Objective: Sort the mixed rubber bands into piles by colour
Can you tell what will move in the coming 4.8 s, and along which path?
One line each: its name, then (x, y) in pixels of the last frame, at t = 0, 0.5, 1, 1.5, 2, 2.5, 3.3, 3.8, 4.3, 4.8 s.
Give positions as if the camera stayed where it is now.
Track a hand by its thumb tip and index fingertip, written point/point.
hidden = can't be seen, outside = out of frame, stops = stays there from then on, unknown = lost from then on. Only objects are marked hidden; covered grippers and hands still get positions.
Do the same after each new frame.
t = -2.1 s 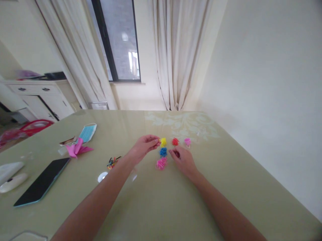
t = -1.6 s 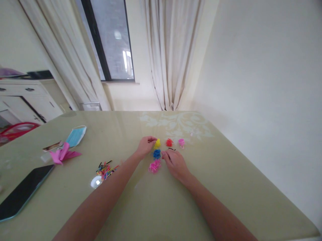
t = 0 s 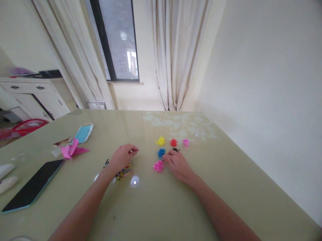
blue rubber band: hidden hidden hidden (150, 148) (161, 143) (155, 145) hidden hidden hidden hidden
yellow rubber band: hidden hidden hidden hidden hidden hidden hidden (141, 147) (155, 143) (156, 141)
left hand: (137, 151)/(139, 152) (132, 162)/(134, 163) (137, 153)/(138, 155) (146, 147)/(146, 144) (160, 143)/(157, 141) (155, 147)/(155, 147) (132, 162)/(132, 164) (139, 146)/(138, 145) (152, 145)/(150, 143) (158, 138)/(156, 135)

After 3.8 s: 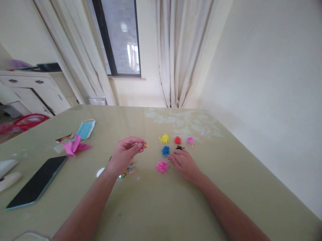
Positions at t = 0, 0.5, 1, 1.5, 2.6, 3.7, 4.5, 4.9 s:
yellow rubber band: (145, 145) (160, 141) (160, 139) hidden hidden hidden hidden hidden
red rubber band: hidden hidden hidden hidden (163, 160) (181, 139) hidden hidden
red rubber band: hidden hidden hidden hidden hidden hidden (159, 159) (178, 151)
left hand: (144, 144)/(143, 143) (157, 143)/(154, 141) (161, 136)/(160, 133) (137, 161)/(137, 162) (158, 162)/(157, 160) (146, 156)/(148, 159) (156, 158)/(157, 157) (134, 166)/(134, 165)
right hand: (168, 156)/(171, 164) (167, 155)/(170, 163) (167, 156)/(170, 163) (167, 158)/(170, 164) (168, 162)/(167, 162) (181, 138)/(179, 138) (164, 160)/(161, 158) (179, 152)/(177, 149)

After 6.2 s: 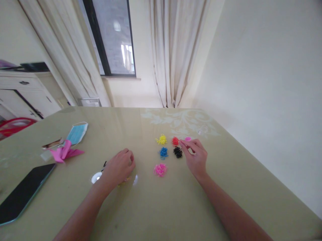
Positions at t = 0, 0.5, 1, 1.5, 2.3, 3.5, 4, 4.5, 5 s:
pink rubber band: hidden hidden (156, 164) (163, 159) (159, 166) hidden hidden hidden hidden
red rubber band: hidden hidden hidden hidden hidden (178, 148) (178, 142) hidden hidden
left hand: (131, 160)/(131, 162) (144, 156)/(144, 157) (156, 165)/(155, 164) (150, 160)/(149, 161) (131, 153)/(131, 156) (130, 169)/(131, 171) (135, 159)/(135, 161) (142, 157)/(143, 159) (150, 158)/(149, 157)
right hand: (182, 143)/(180, 140) (180, 140)/(177, 141) (159, 165)/(156, 164) (165, 159)/(164, 159) (160, 163)/(160, 165) (180, 150)/(177, 147) (179, 142)/(178, 143) (178, 144)/(176, 146) (171, 147)/(170, 146)

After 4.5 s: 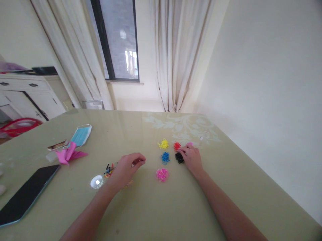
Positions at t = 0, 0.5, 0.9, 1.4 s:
blue rubber band: hidden (153, 161) (159, 165) (169, 160)
left hand: (145, 161)/(145, 163) (152, 163)/(151, 161) (157, 167)/(157, 167) (122, 163)/(127, 161)
right hand: (180, 149)/(178, 151) (173, 152)/(172, 150) (161, 167)/(159, 166) (172, 161)/(170, 163)

